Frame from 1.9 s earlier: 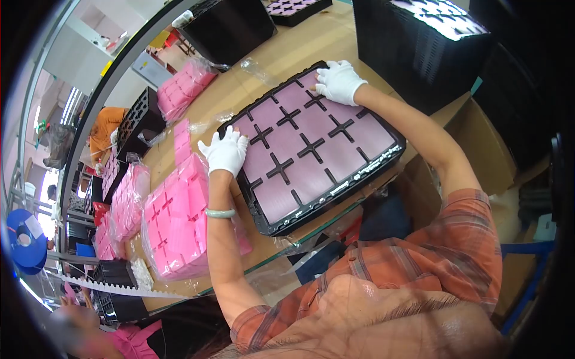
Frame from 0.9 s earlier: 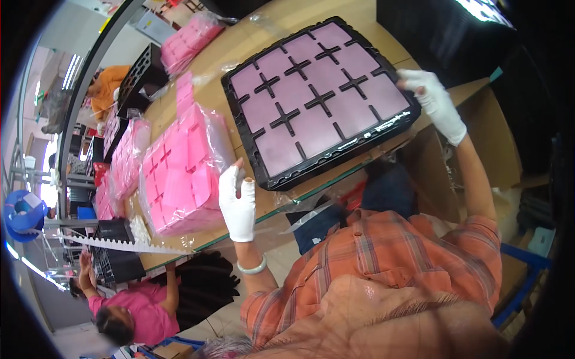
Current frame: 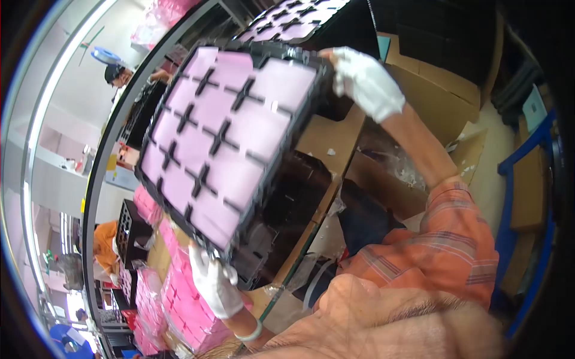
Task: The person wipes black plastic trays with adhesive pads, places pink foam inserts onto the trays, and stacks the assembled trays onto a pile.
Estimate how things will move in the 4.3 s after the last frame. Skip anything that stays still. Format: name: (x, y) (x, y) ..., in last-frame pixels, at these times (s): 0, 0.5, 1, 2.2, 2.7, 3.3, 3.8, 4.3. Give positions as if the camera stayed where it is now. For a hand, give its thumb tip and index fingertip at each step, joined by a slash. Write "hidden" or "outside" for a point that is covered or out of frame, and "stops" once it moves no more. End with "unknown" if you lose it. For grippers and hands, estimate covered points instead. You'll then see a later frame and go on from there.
black plastic tray: (225, 139) (289, 17) (293, 14) hidden hidden (269, 24) stops
pink foam insert: (220, 139) (287, 17) (293, 13) hidden hidden (270, 22) stops
white strip of adhesive pads: hidden hidden hidden outside outside (181, 338) stops
left hand: (212, 257)/(192, 240) (268, 48)/(262, 52) (296, 33)/(286, 42) (265, 345)/(252, 342) (264, 335)/(245, 323) (259, 312)/(258, 303) (237, 307)/(230, 301) (237, 315)/(236, 309)
right hand: (334, 64)/(323, 59) outside outside (273, 312)/(279, 311) (250, 327)/(247, 325) (263, 315)/(260, 313) (228, 259)/(229, 256) (228, 258)/(229, 256)

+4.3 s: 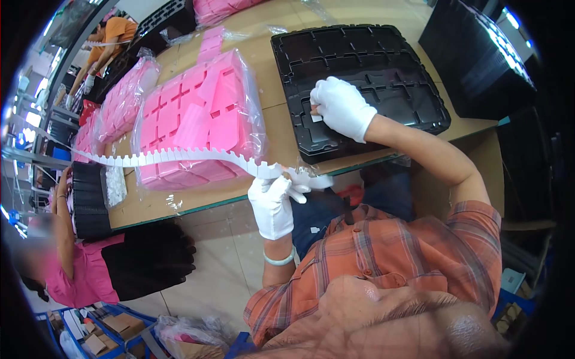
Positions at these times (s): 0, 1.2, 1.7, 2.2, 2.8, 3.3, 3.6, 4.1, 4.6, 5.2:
white strip of adhesive pads: (189, 155) (242, 133) (203, 133) (182, 140) (192, 136) (231, 121) (224, 116) (249, 139) (249, 136) (257, 141)
left hand: (283, 176)/(284, 169) (348, 158)/(343, 156) (300, 144)/(299, 144) (286, 140)/(286, 139) (335, 155)/(334, 159) (377, 140)/(374, 136) (372, 148)/(368, 146) (372, 136)/(367, 140) (369, 150)/(361, 150) (379, 146)/(374, 147)
right hand: (317, 108)/(319, 107) (375, 155)/(374, 149) (309, 53)/(315, 56) (299, 42)/(301, 39) (444, 111)/(443, 109) (396, 134)/(392, 126) (385, 177)/(390, 172) (432, 95)/(431, 97) (429, 106)/(431, 107) (409, 150)/(404, 142)

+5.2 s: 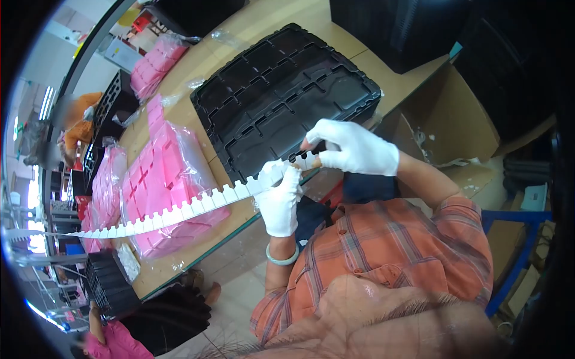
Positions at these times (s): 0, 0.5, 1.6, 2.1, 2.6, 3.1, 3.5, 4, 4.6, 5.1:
pink foam insert: (162, 187) (162, 187) (162, 187) (162, 187) (162, 187) (162, 187) (162, 187) (162, 187) (162, 187) (151, 199)
white strip of adhesive pads: (180, 214) (150, 217) (130, 149) (184, 58) (184, 21) (185, 36) (176, 58) (172, 315) (86, 302) (86, 302)
left hand: (292, 165)/(290, 167) (281, 178)/(282, 178) (254, 129)/(257, 132) (278, 83)/(277, 84) (268, 38)/(268, 37) (281, 42)/(280, 41) (267, 42)/(272, 44) (209, 307)/(208, 312) (146, 210)/(142, 225) (159, 183)/(157, 178)
right hand: (318, 157)/(313, 150) (301, 139)/(303, 135) (305, 143)/(294, 126) (329, 87)/(328, 81) (303, 24)/(296, 25) (289, 35)/(291, 30) (302, 36)/(286, 34) (312, 177)/(291, 181) (216, 175)/(217, 183) (144, 146)/(164, 158)

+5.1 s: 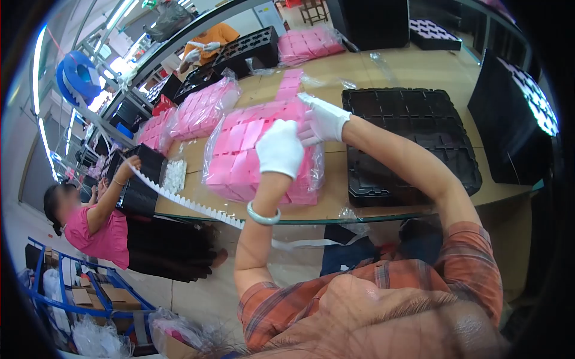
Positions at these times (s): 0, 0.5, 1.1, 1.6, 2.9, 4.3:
pink foam insert: (256, 144) (350, 193) (404, 197) (376, 178) (376, 175) (407, 143)
left hand: (293, 135)/(293, 130) (302, 166)/(270, 141) (364, 148)/(365, 151) (357, 133)/(359, 130) (389, 151)/(387, 147) (360, 105)/(350, 87)
right hand: (298, 98)/(297, 121) (383, 141)/(375, 131) (458, 165)/(456, 151) (470, 120)/(451, 122) (397, 101)/(402, 96) (448, 105)/(449, 97)

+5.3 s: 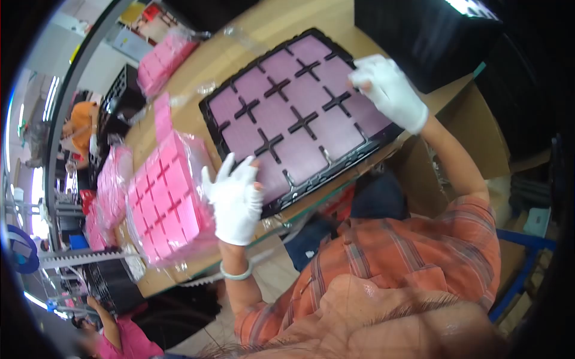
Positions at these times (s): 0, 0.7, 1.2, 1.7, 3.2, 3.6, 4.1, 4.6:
black plastic tray: (296, 121) (304, 122) (302, 123) outside hidden hidden hidden hidden
pink foam insert: (293, 117) (303, 117) (306, 118) outside hidden hidden hidden hidden
white strip of adhesive pads: (85, 258) (85, 258) (85, 258) (85, 258) (85, 258) (96, 287) (107, 290) (131, 293)
left hand: (262, 178)/(252, 162) (249, 207)/(235, 190) (240, 212)/(235, 200) (351, 37)/(330, 15) (234, 248)/(222, 230) (111, 288)/(105, 297) (131, 311)/(127, 300) (76, 293)/(75, 290)
right hand: (358, 83)/(361, 83) (402, 107)/(394, 100) (412, 112)/(403, 109) unknown

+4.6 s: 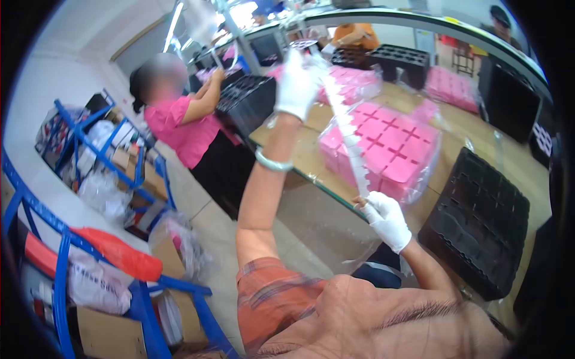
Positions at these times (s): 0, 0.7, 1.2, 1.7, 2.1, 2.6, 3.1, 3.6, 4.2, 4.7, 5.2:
white strip of adhesive pads: (343, 126) (347, 121) (352, 107) (354, 151) (408, 194) (427, 206) (431, 216) (401, 182) (399, 158) (420, 168) (464, 195)
blue tape reel: hidden outside outside outside (388, 25) (388, 25) (388, 25) hidden hidden hidden hidden
left hand: (313, 57)/(311, 56) outside (353, 158)/(356, 154) (336, 194)/(330, 187) (414, 245)/(415, 228) (440, 258)/(441, 259) (448, 253)/(449, 249) (433, 235)/(432, 237) (419, 228)/(419, 226) (425, 234)/(421, 236) (452, 256)/(447, 257)
right hand: (363, 205)/(359, 204) (366, 216)/(362, 220) (408, 264)/(402, 270) (431, 237)/(419, 243) (447, 184)/(428, 191) (426, 170)/(423, 179) (456, 245)/(457, 243) (456, 222)/(459, 222) (455, 211)/(454, 210) (474, 252)/(474, 251) (493, 293)/(495, 289)

